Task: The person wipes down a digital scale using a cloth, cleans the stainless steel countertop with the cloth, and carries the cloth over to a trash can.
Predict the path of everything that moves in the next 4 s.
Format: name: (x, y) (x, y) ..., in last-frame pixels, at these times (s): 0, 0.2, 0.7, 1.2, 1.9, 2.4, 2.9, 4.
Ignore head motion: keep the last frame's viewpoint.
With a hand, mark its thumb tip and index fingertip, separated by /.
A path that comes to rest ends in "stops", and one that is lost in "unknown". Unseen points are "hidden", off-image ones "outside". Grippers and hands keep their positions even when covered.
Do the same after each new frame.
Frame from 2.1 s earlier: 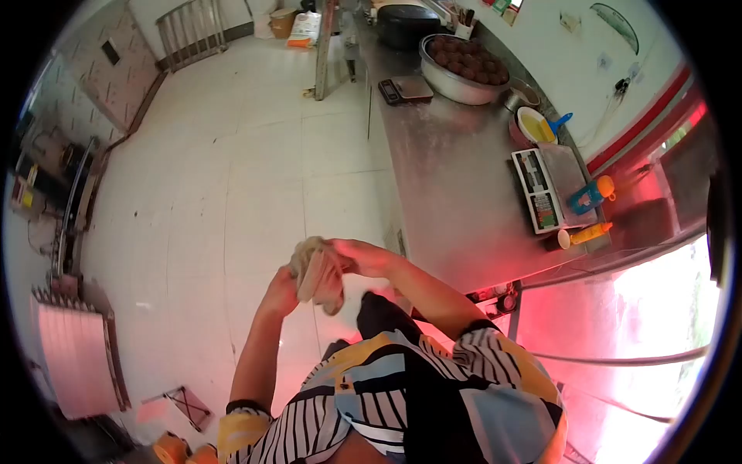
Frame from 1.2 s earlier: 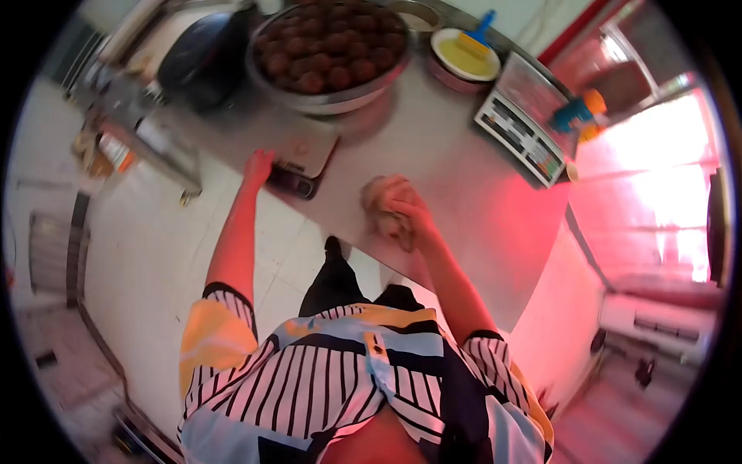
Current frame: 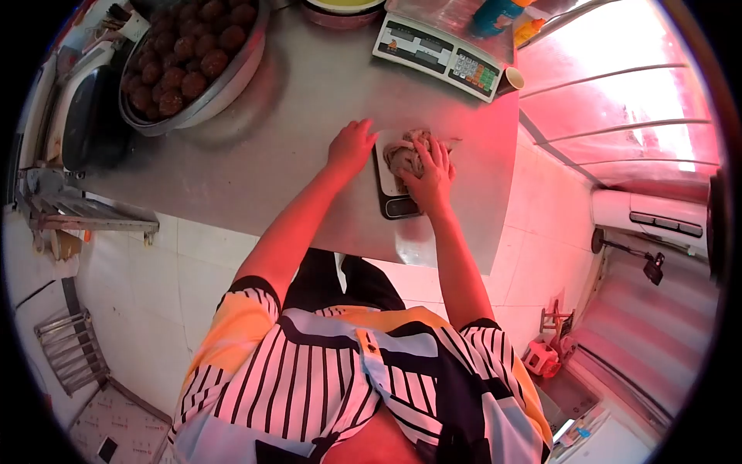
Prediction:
beige cloth: (412, 157) (412, 156) (389, 171) (422, 192) (424, 154) (409, 165) (414, 134) (414, 143)
small black and silver digital scale: (401, 176) (402, 179) (405, 173) (405, 177) (414, 165) stops
left hand: (376, 132)/(368, 130) (388, 131)/(382, 131) (388, 130)/(380, 131) (398, 135)/(390, 131) (389, 143)/(376, 143) (383, 141)/(377, 143) stops
right hand: (408, 172)/(421, 141) (398, 166)/(401, 142) (386, 190)/(385, 181) (408, 210)/(412, 196) (419, 146)/(423, 132) (395, 172)/(397, 159) (405, 129)/(411, 118) (408, 140)/(411, 124)

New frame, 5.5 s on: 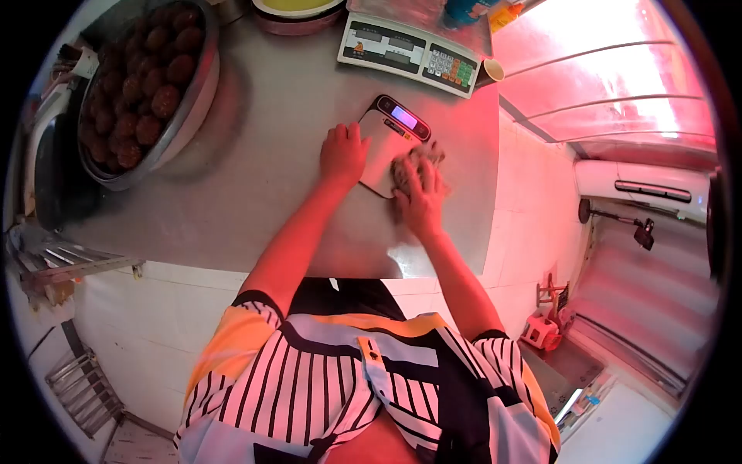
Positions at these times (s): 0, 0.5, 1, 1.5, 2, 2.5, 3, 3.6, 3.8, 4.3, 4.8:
beige cloth: (417, 169) (391, 169) (394, 141) (404, 175) (403, 144) (398, 160) (397, 127) (388, 146) (389, 122) (395, 142) (391, 199)
left hand: (367, 139)/(355, 132) (355, 133)/(352, 131) (353, 132)/(352, 129) (354, 132)/(351, 130) (355, 130)/(351, 132) (354, 128)/(350, 131) (352, 128)/(348, 131) (352, 130)/(348, 130) (352, 132)/(348, 133) (355, 131)/(350, 132) (354, 126)/(348, 130)
right hand: (407, 187)/(411, 163) (376, 171)/(372, 165) (378, 137)/(378, 126) (395, 162)/(393, 157) (390, 134)/(392, 130) (386, 162)/(380, 155) (377, 140)/(376, 124) (384, 163)/(388, 138) (366, 126)/(367, 106) (383, 149)/(386, 136) (390, 207)/(383, 197)

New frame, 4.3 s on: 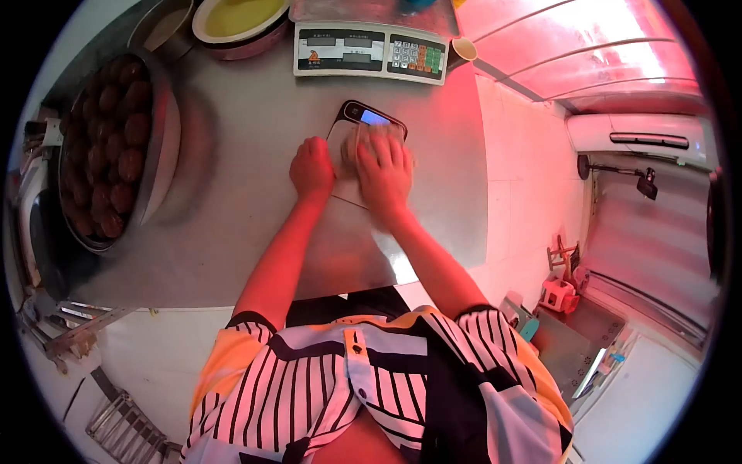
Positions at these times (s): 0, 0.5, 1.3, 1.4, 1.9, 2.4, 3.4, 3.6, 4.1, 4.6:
beige cloth: (369, 153) (376, 212) (404, 178) (409, 193) (388, 213) (402, 220) (469, 255) (492, 240) (469, 227) (488, 215)
small black and silver digital scale: (362, 153) (364, 152) (391, 189) (391, 190) (356, 145) (341, 162) (359, 176) (388, 221) (414, 233) (407, 238)
left hand: (326, 147)/(321, 149) (324, 143)/(319, 147) (382, 212)/(383, 180) (379, 217)/(372, 184) (327, 178)/(336, 151) (317, 185)/(319, 156) (321, 199)/(351, 179) (355, 220)/(370, 196) (358, 268)/(399, 205) (372, 275)/(376, 228)
right hand: (358, 162)/(358, 149) (376, 220)/(367, 213) (400, 196)/(404, 174) (401, 201)/(406, 178) (380, 238)/(377, 220) (408, 236)/(400, 223) (465, 267)/(484, 242) (481, 243)/(516, 200) (475, 212)/(473, 172) (476, 219)/(490, 173)

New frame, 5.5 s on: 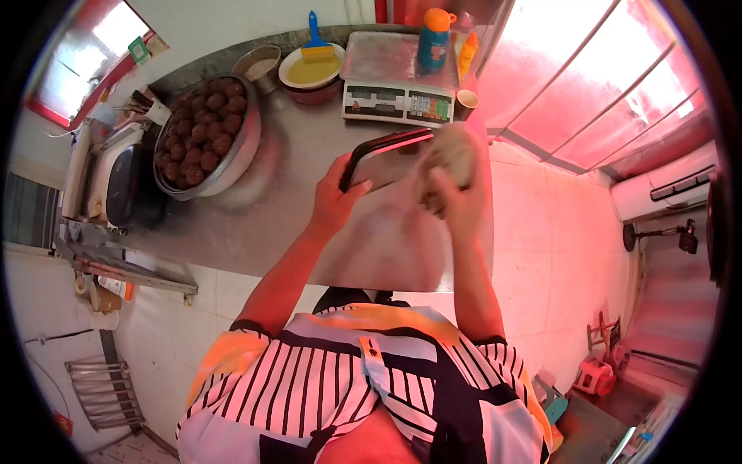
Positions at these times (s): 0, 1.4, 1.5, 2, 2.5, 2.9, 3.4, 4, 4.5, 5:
beige cloth: (448, 165) (323, 207) (362, 215) (412, 149) (376, 175) (389, 217) (463, 212) (292, 158) (387, 153) (471, 178)
small black and silver digital scale: (388, 160) (285, 205) (263, 207) (205, 258) (218, 227) (225, 228) (221, 238) (214, 215) (236, 199) (305, 197)
left hand: (367, 184)/(360, 156) (281, 189)/(316, 190) (254, 194)/(287, 190) (203, 240)/(228, 232) (219, 209)/(247, 206) (226, 208)/(255, 206) (219, 219)/(247, 215) (212, 193)/(241, 198) (241, 178)/(266, 185) (306, 176)/(327, 186)
right hand: (428, 171)/(449, 142) (319, 228)/(319, 199) (374, 204)/(377, 182) (386, 163)/(408, 136) (389, 183)/(384, 167) (375, 241)/(373, 226) (454, 210)/(469, 196) (293, 167)/(293, 147) (374, 162)/(379, 147) (456, 182)/(469, 171)

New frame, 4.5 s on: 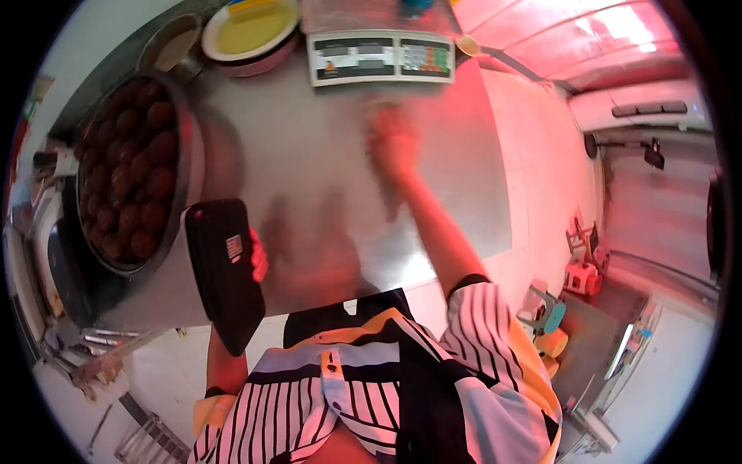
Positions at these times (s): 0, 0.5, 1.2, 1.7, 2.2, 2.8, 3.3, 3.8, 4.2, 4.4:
beige cloth: (387, 125) (484, 140) (473, 191) (398, 228) (234, 161) (212, 263) (303, 228) (240, 287) (325, 272) (204, 305)
small black and silver digital scale: (225, 273) (310, 228) (410, 140) (417, 136) stops
left hand: (216, 241)/(256, 234) (305, 198)/(335, 200) (397, 111)/(380, 125) (380, 147)/(368, 148) (241, 291)/(242, 287) (194, 316)/(200, 311) (208, 347)/(213, 342) (189, 344)/(196, 341) (223, 336)/(239, 342) (222, 321)/(239, 326)
right hand: (372, 139)/(374, 119) (469, 146)/(482, 132) (475, 201)/(479, 182) (400, 247)/(402, 222) (238, 188)/(231, 158) (225, 265)/(205, 250) (294, 247)/(306, 220) (251, 292)/(245, 269) (322, 279)/(321, 267) (220, 310)/(208, 301)

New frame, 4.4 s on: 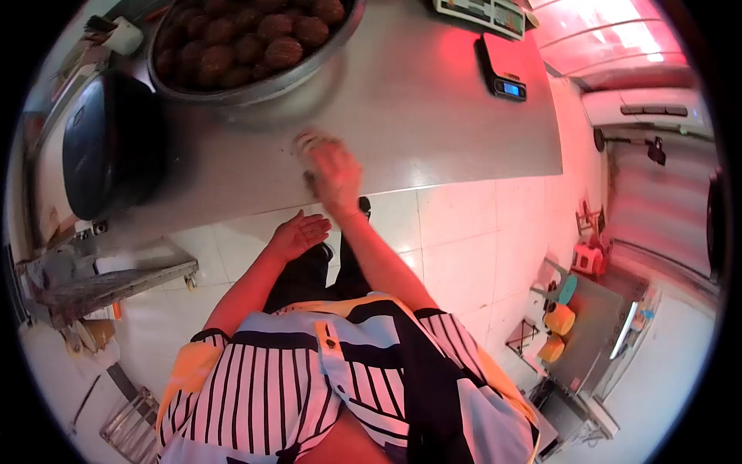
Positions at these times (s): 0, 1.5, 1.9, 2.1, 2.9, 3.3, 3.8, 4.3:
beige cloth: (315, 157) (255, 126) (198, 139) (194, 207) (197, 224) (192, 220) (360, 138) (253, 208)
left hand: (300, 211)/(321, 218) (216, 221)/(240, 215) (214, 222)/(240, 217) (205, 227)/(231, 221) (204, 236)/(217, 221) (213, 235)/(225, 223) (233, 228)/(257, 225) (259, 230)/(281, 234)
right hand: (333, 167)/(328, 147) (242, 150)/(255, 114) (200, 165)/(194, 138) (205, 200)/(188, 196) (213, 224)/(196, 216) (210, 234)/(195, 223) (377, 127)/(387, 109) (272, 218)/(257, 203)

